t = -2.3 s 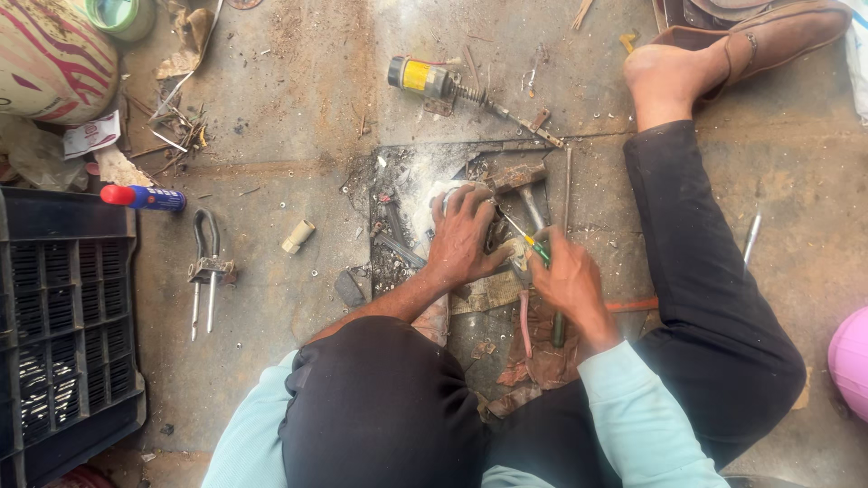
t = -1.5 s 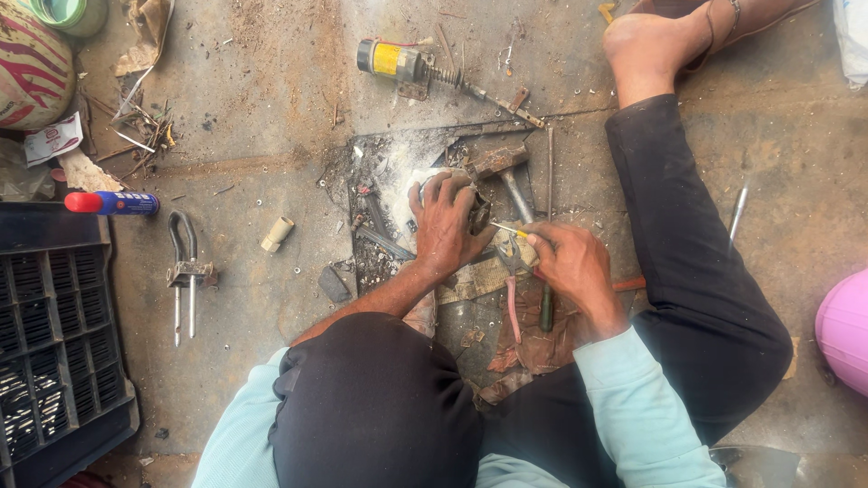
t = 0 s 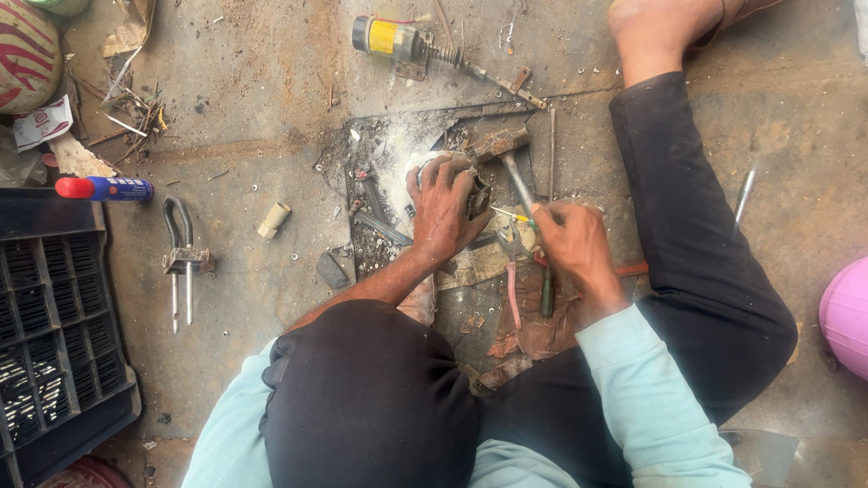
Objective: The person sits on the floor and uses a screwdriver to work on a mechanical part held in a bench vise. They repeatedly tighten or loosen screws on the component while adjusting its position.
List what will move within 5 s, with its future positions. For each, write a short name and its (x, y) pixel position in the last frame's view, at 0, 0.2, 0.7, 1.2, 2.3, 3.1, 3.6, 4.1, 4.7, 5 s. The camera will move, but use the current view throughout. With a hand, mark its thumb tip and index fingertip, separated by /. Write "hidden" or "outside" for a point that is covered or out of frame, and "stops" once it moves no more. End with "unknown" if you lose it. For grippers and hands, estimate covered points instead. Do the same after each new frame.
green and yellow screwdriver: (523, 220) (524, 217) (523, 220) (524, 219) (527, 216) (530, 213) (514, 212) (516, 206) (527, 199) (526, 215)
right hand: (536, 207)/(538, 217) (530, 226)/(535, 218) (534, 227)/(536, 228) (530, 225)/(534, 222) (525, 231)/(543, 216) (534, 224)/(541, 196) (499, 208)/(505, 209) (498, 210)/(501, 205) (519, 212)/(525, 204) (528, 228)/(530, 212)

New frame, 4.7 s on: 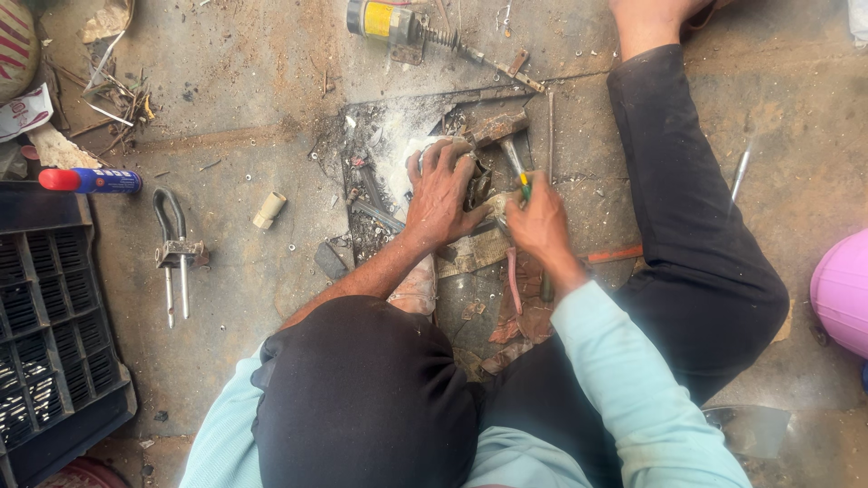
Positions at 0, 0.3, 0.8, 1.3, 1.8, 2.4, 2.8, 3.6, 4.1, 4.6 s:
green and yellow screwdriver: (523, 180) (523, 197) (513, 204) (510, 203) (517, 200) stops
left hand: (487, 211)/(473, 162) (488, 204)/(475, 164) (484, 180)/(471, 173) (474, 195)/(468, 174) (488, 199)/(470, 167) (494, 192)/(470, 172) (494, 192)/(471, 171) (495, 191)/(471, 169) (492, 200)/(470, 183) (501, 200)/(471, 177)
right hand: (515, 195)/(521, 186) (524, 211)/(527, 194) (512, 212)/(514, 192) (513, 211)/(509, 197) (522, 207)/(516, 190) stops

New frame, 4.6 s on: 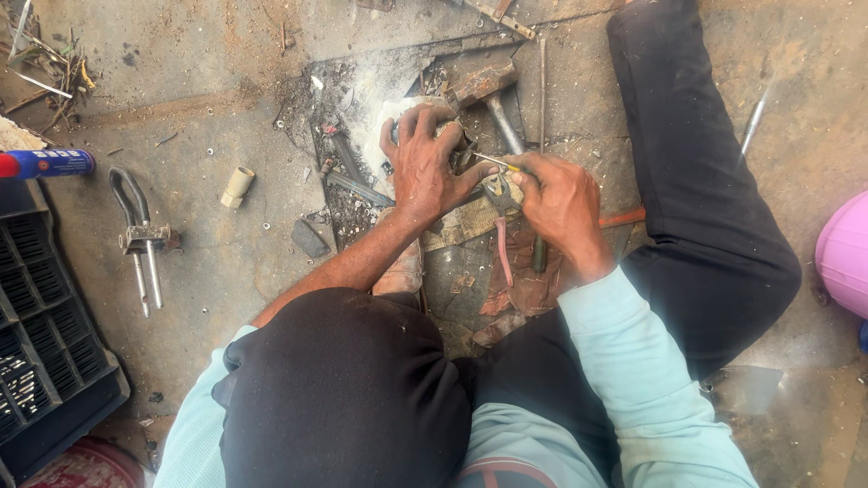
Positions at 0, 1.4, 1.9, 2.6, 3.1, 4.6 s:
right hand: (519, 174)/(509, 157) (521, 176)/(508, 162) (518, 174)/(509, 162) (527, 172)/(510, 159) (522, 173)/(508, 156) (523, 181)/(527, 162)

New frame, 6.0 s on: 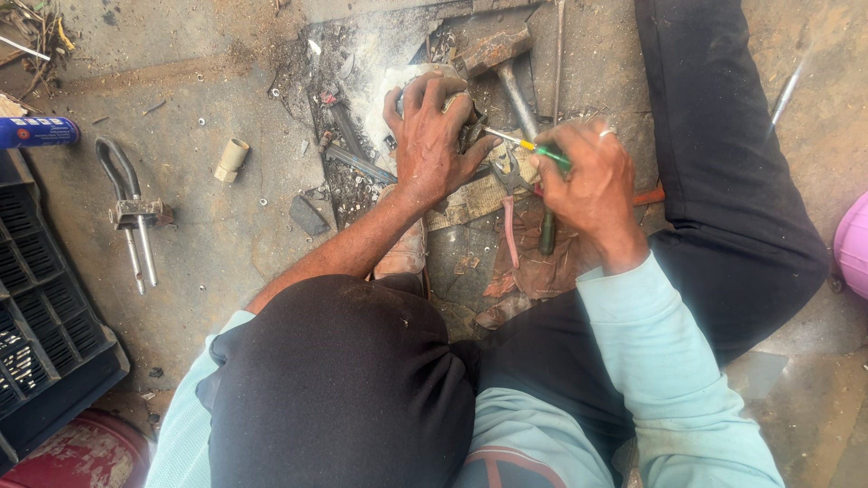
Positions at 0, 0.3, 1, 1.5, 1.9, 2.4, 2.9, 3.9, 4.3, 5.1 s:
green and yellow screwdriver: (526, 145) (526, 144) (524, 147) (521, 149) (523, 145) (528, 129) (504, 103) (519, 108) (513, 106) (520, 147)
metal mechanical part: (452, 114) (451, 113) (450, 113) (449, 114) (449, 114) (453, 111) (454, 110) (466, 134) (457, 127) (461, 133)
left hand: (494, 144)/(467, 117) (493, 144)/(466, 115) (490, 144)/(465, 115) (488, 144)/(464, 115) (490, 148)/(463, 113) (487, 149)/(465, 113) (476, 145)/(460, 83) (495, 162)/(477, 118) (485, 160)/(469, 115) (472, 178)/(473, 122)
right hand: (538, 152)/(543, 146) (537, 152)/(542, 142) (537, 151)/(541, 155) (540, 161)/(543, 162) (540, 152)/(537, 134) (506, 127)/(517, 134) (483, 111)/(495, 99) (504, 121)/(514, 115) (496, 122)/(505, 120) (525, 164)/(530, 147)

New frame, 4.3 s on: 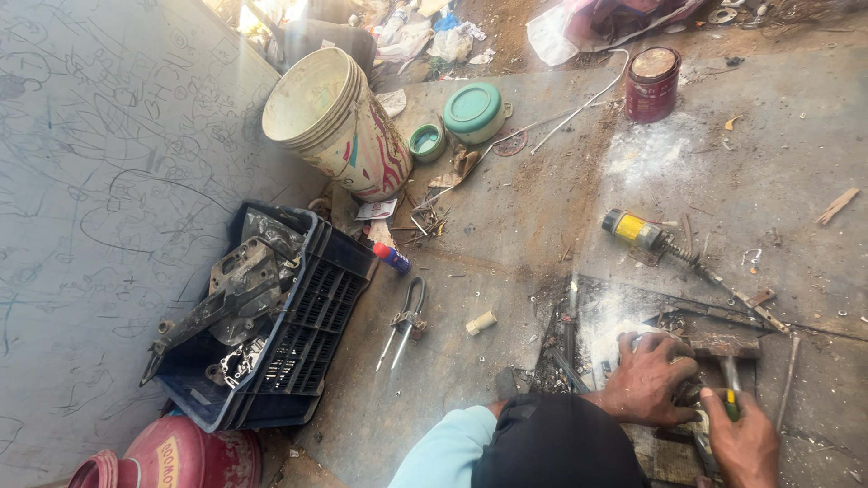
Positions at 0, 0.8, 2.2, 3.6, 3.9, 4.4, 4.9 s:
green and yellow screwdriver: (731, 396) (732, 431) (704, 447) (722, 436) (710, 435) (705, 428) (734, 439)
left hand: (693, 417)/(691, 374) (675, 424)/(696, 380) (675, 418)/(701, 374) stops
right hand: (709, 399)/(717, 404) (733, 448)/(742, 438) (702, 460)/(708, 449) (720, 438)/(722, 431) (710, 444)/(712, 438) (713, 432)/(688, 435) (733, 447)/(743, 441)

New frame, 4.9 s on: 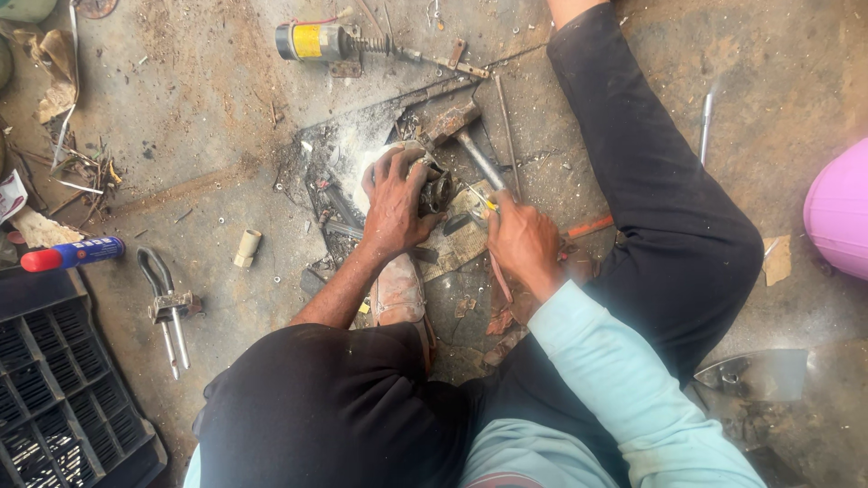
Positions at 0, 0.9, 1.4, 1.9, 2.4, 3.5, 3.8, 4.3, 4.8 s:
green and yellow screwdriver: (490, 205) (475, 202) (473, 209) (482, 199) (479, 202) (451, 210) (447, 202) (452, 189) (453, 189)
left hand: (440, 221)/(430, 174) (441, 219)/(431, 173) (441, 220)/(431, 173) (439, 219)/(424, 173) (440, 222)/(424, 171) (434, 208)/(422, 171) (439, 202)/(421, 170) (443, 206)/(421, 169) (444, 211)/(423, 160)
right hand: (491, 213)/(497, 200) (473, 209)/(477, 197) (474, 217)/(475, 206) (482, 206)/(482, 196) (479, 209)/(477, 193) (453, 219)/(448, 202) (453, 206)/(452, 198) (449, 197)/(466, 182) (449, 194)/(465, 192)

